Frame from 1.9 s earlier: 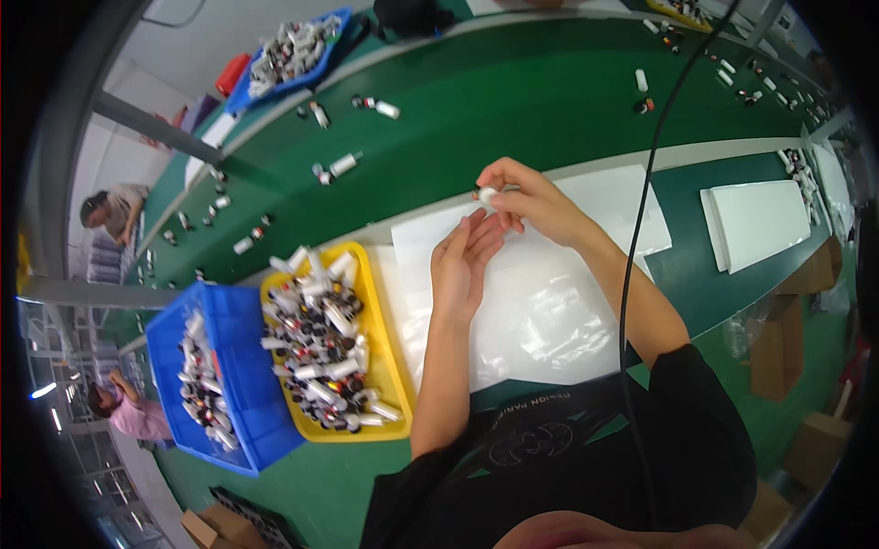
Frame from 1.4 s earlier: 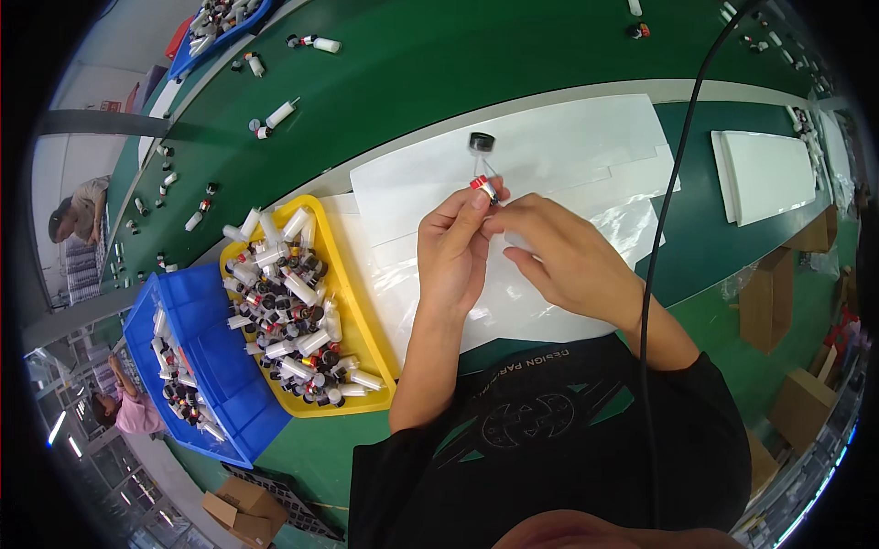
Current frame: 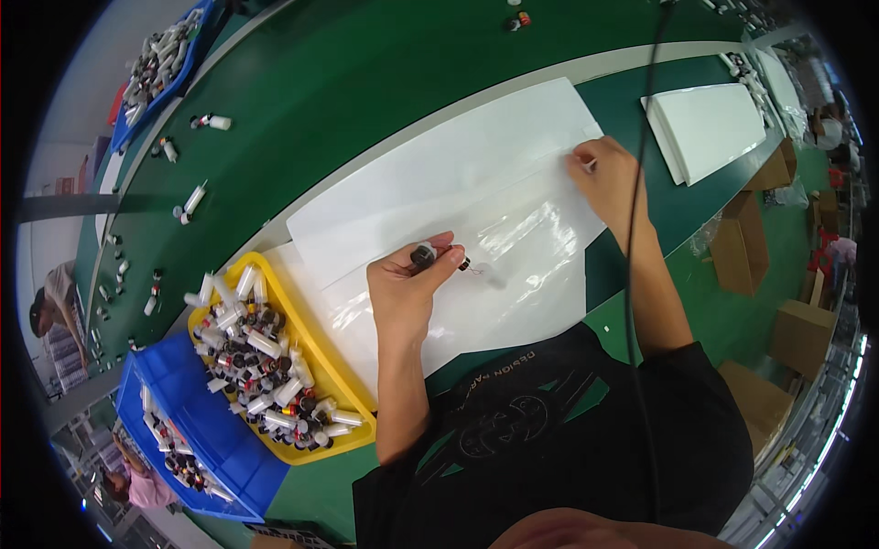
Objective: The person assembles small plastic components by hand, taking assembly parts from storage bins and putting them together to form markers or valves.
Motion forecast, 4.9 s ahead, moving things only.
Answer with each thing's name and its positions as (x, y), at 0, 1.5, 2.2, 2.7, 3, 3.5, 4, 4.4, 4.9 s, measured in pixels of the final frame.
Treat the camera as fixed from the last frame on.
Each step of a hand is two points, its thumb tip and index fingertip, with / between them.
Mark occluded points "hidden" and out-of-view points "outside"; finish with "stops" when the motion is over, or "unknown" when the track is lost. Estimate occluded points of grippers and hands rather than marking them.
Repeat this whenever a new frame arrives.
white tube assembly with wired black cap: (460, 264) (406, 286) (417, 342) (266, 185) (230, 198) stops
white tube assembly with wired black cap: hidden hidden hidden hidden hidden hidden outside (476, 15) (407, 219)
left hand: (454, 253)/(449, 242) (434, 264)/(429, 255) (459, 320)/(441, 283) (299, 167)/(266, 158) (402, 192)/(383, 169) (430, 235)/(430, 215) (436, 243)/(437, 227) (421, 228)/(413, 203) (400, 225)/(408, 204)
right hand: (575, 159)/(580, 153) (453, 276)/(436, 229) (469, 330)/(454, 280) (426, 28)/(454, 18) (440, 12)/outside (485, 2)/outside outside (482, 1)/outside (427, 230)/(388, 154)

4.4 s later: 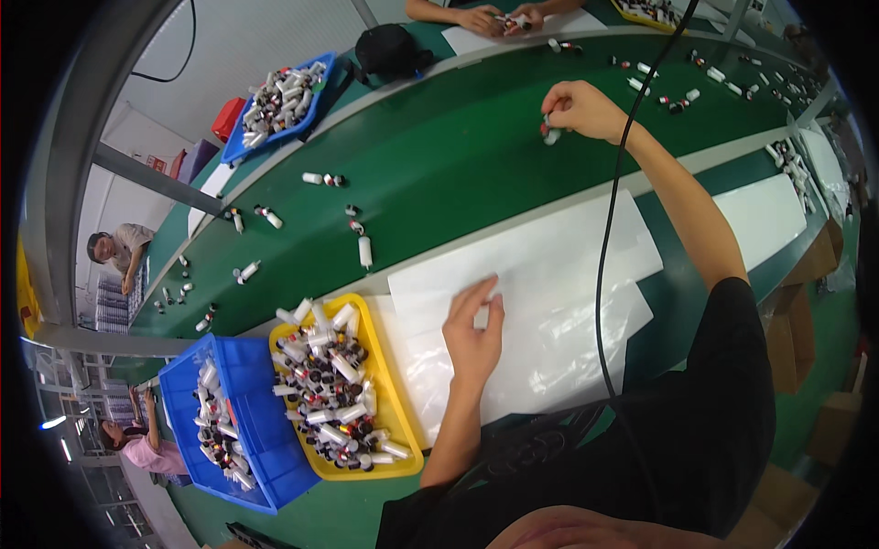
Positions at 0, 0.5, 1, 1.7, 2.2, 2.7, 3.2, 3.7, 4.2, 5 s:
white tube assembly with wired black cap: (549, 128) (487, 298) (461, 296) (485, 299) (499, 310) (524, 308) (519, 305) (487, 316) (490, 312) (474, 317)
left hand: (495, 299)/(491, 278) (481, 292)/(489, 278) (449, 307)/(452, 280) (473, 302)/(472, 288) (481, 304)/(480, 295) (511, 306)/(505, 297) (510, 301)/(507, 295) (533, 304)/(525, 295) (508, 297)/(509, 287) (463, 307)/(461, 296)
right hand: (553, 116)/(553, 109) (501, 297)/(480, 239) (491, 325)/(489, 299) (499, 320)/(503, 309) (617, 253)/(623, 250) (617, 261)/(619, 261) (621, 259)/(629, 258) (647, 258)/(652, 260) (608, 301)/(607, 296) (561, 312)/(554, 314)

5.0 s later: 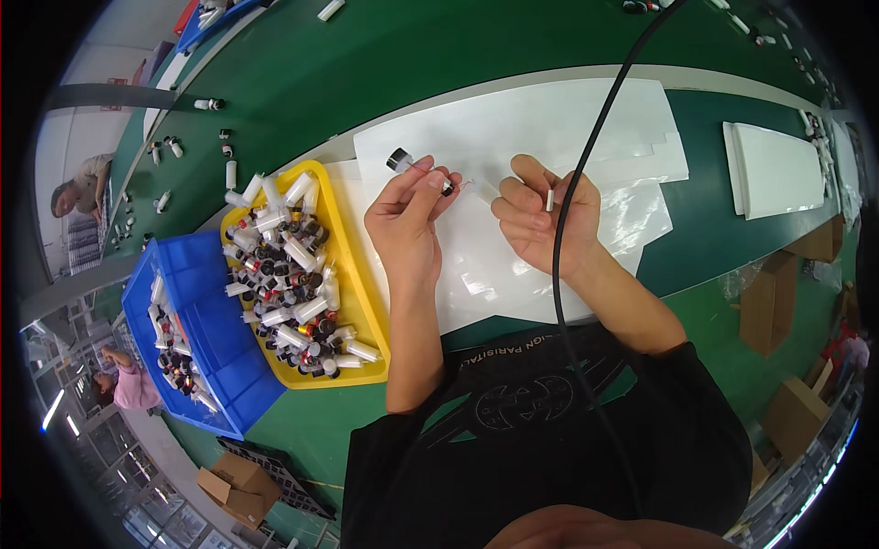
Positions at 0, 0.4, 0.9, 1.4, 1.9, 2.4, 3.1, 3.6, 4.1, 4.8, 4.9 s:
white tube assembly with wired black cap: (445, 185) (448, 191) (456, 200) (453, 196) (449, 216) (471, 235) (302, 74) stops
white tube assembly with wired black cap: hidden hidden hidden hidden hidden outside outside (423, 142) (460, 152) (462, 171) (472, 175)
left hand: (434, 175)/(432, 161) (444, 180)/(443, 167) (454, 186)/(450, 169) (461, 186)/(455, 175) (470, 203)/(465, 185) (470, 241)/(463, 208) (434, 119)/(431, 102) (436, 144)/(458, 119) (456, 167)/(450, 139) (460, 168)/(460, 156) (464, 166)/(461, 151)
right hand: (563, 189)/(554, 191) (522, 187)/(525, 174) (500, 192)/(495, 147) (491, 216)/(458, 152) (489, 213)/(459, 140) (485, 248)/(473, 160) outside (494, 123)/(494, 86) (498, 179)/(498, 154) (498, 208)/(490, 182) (505, 209)/(494, 186)

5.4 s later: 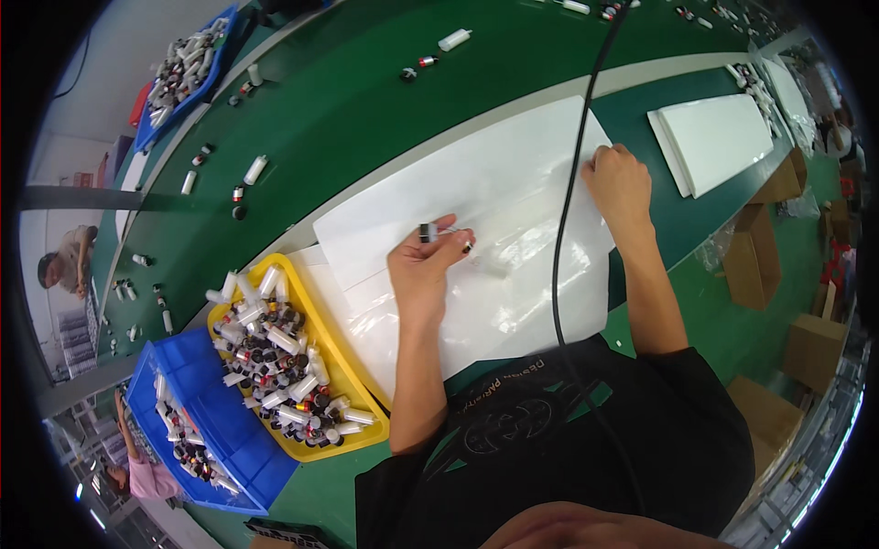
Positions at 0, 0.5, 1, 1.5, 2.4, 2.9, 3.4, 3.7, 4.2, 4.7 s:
white tube assembly with wired black cap: (466, 244) (462, 243) (442, 239) (424, 252) (315, 208) (253, 186) stops
white tube assembly with wired black cap: (435, 54) (435, 54) (435, 54) (435, 54) (435, 54) (435, 54) (315, 125) (363, 226) (375, 231) (395, 235)
left hand: (460, 235)/(452, 222) (452, 229)/(442, 218) (433, 226)/(431, 219) (428, 237)/(424, 225) (328, 222)/(313, 206) (389, 213)/(390, 190) (391, 221)/(398, 199) (392, 218)/(413, 199) (396, 231)/(390, 205) (412, 239)/(401, 215)
right hand: (596, 168)/(602, 167) (614, 145)/(615, 154) (497, 256)/(495, 219) (450, 251)/(448, 219) (379, 113)/(369, 91) (392, 118)/(395, 107) (387, 99)/(376, 86) (433, 212)/(420, 186) (435, 246)/(438, 223) (439, 243)/(441, 230)

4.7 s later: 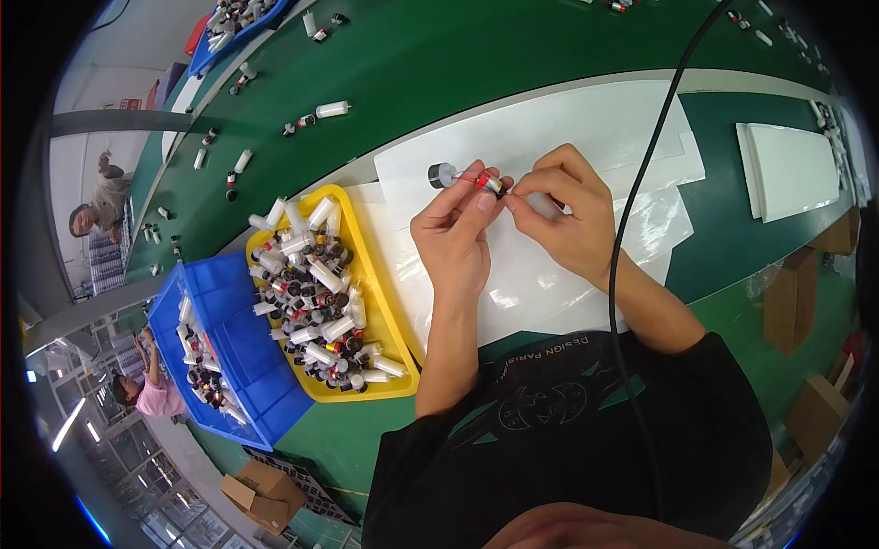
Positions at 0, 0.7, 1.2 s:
white tube assembly with wired black cap: (488, 184) (541, 182) (482, 206)
left hand: (486, 194)/(478, 167) (501, 182)/(502, 169) (526, 187)/(526, 174)
right hand: (514, 203)/(519, 190) (682, 141)/(691, 145) (697, 136)/(708, 142)

